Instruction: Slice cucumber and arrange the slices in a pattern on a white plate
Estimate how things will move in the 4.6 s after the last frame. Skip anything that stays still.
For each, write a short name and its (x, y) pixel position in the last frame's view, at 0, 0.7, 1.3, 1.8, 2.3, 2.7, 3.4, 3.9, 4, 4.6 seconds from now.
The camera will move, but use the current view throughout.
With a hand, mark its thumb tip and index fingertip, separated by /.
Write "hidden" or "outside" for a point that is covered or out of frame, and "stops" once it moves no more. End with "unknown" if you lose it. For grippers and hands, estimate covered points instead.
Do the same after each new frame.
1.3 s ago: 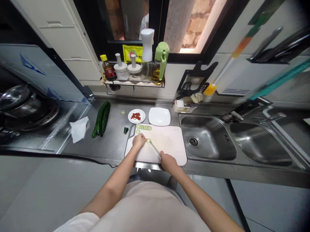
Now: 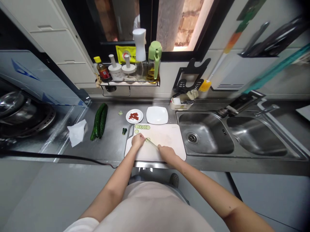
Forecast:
kitchen knife: (155, 144) (160, 150) (167, 142) (165, 142) stops
cucumber slice: (148, 140) (148, 140) (148, 139) (141, 136) (137, 132) stops
cucumber slice: (148, 128) (148, 128) (148, 128) (148, 128) (148, 128) (148, 128) (148, 127) (149, 133) (148, 138) (148, 140)
left hand: (145, 138)/(143, 138) (145, 138)/(144, 139) (147, 139)/(147, 138) (141, 136)/(140, 136) (135, 133)/(135, 132) (136, 133)/(136, 132) (147, 128)/(148, 125) (147, 133)/(148, 131) (147, 136)/(147, 134) (146, 138)/(147, 136)
right hand: (163, 150)/(160, 149) (168, 158)/(166, 156) (171, 149)/(171, 148) (169, 150)/(169, 149) stops

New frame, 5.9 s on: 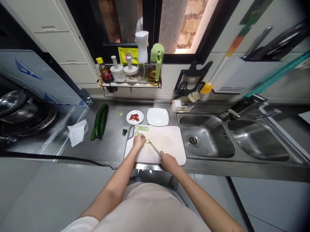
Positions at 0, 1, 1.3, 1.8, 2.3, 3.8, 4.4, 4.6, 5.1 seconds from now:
kitchen knife: (156, 150) (154, 148) (156, 149) (155, 148) (154, 147) (156, 147) (162, 152) (167, 147) (166, 143)
right hand: (164, 159)/(161, 156) (162, 155)/(158, 153) (164, 158)/(161, 155) (162, 156)/(159, 153) (162, 153)/(159, 151) (164, 153)/(161, 152) (169, 158)/(167, 157) (171, 155)/(171, 154) (170, 151)/(169, 149)

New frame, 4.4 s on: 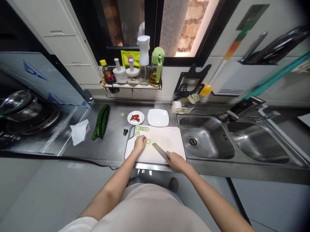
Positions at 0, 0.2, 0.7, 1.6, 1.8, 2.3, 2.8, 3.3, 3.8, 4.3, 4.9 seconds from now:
kitchen knife: (162, 152) (167, 147) (166, 143) (164, 143) (163, 143) (163, 143) (163, 143) (163, 143) (162, 145) (157, 150) (157, 149)
cucumber slice: (148, 141) (148, 141) (149, 141) (140, 138) (138, 136) stops
cucumber slice: (147, 129) (147, 129) (147, 129) (147, 129) (147, 129) (147, 129) (147, 129) (150, 134) (149, 141) stops
left hand: (145, 140)/(146, 138) (147, 141)/(147, 137) (148, 141)/(148, 139) (139, 138)/(139, 137) (136, 136)/(136, 135) (136, 135)/(136, 133) (147, 130)/(147, 127) (147, 134)/(148, 133) (146, 140)/(147, 138) stops
right hand: (168, 158)/(167, 157) (171, 154)/(170, 154) (170, 151)/(169, 148) (168, 152)/(167, 148) (168, 152)/(167, 149) (167, 151)/(166, 148) (168, 151)/(166, 148) (167, 151)/(166, 148) (167, 153)/(165, 150) (165, 158)/(162, 155) (165, 158)/(162, 155)

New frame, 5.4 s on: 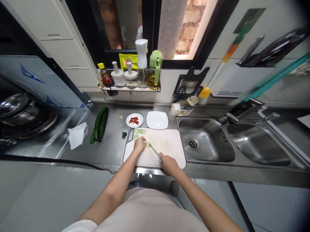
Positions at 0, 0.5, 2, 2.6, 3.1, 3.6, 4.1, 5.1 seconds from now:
kitchen knife: (156, 152) (155, 151) (157, 152) (156, 150) (168, 144) stops
cucumber slice: (148, 145) (148, 145) (148, 145) (148, 145) (148, 145) (149, 145) (147, 146) (136, 142)
left hand: (146, 143)/(145, 141) (146, 143)/(145, 141) (146, 143)/(145, 141) (146, 143)/(146, 142) (147, 143)/(146, 142) (148, 144)/(147, 143) (147, 145)/(146, 145) (134, 141)/(133, 140)
right hand: (164, 161)/(160, 157) (163, 159)/(159, 155) (166, 159)/(162, 156) (165, 158)/(161, 155) (172, 153)/(171, 150) stops

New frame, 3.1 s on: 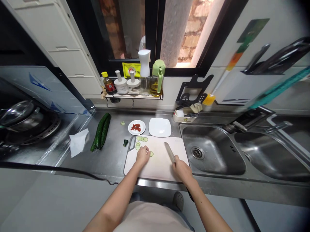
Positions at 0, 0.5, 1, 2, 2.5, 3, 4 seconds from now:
cucumber slice: (151, 153) (151, 154) (149, 156) (137, 150) (138, 150) (138, 150) hidden
left hand: (149, 152)/(148, 151) (149, 153)/(149, 152) (148, 155)/(148, 154) (135, 150)/(135, 149) (135, 149)/(135, 148) (134, 149)/(136, 148) (146, 139)/(146, 137)

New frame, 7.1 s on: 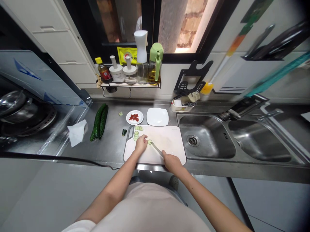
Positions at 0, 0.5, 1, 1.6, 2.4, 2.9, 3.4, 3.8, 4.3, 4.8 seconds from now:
right hand: (167, 159)/(163, 154) (165, 157)/(161, 153) (165, 157)/(161, 153) (164, 156)/(160, 152) (164, 157)/(160, 153) (166, 159)/(162, 154) (164, 155)/(161, 151) (164, 151)/(161, 150) (165, 151)/(162, 149) (171, 160)/(166, 155)

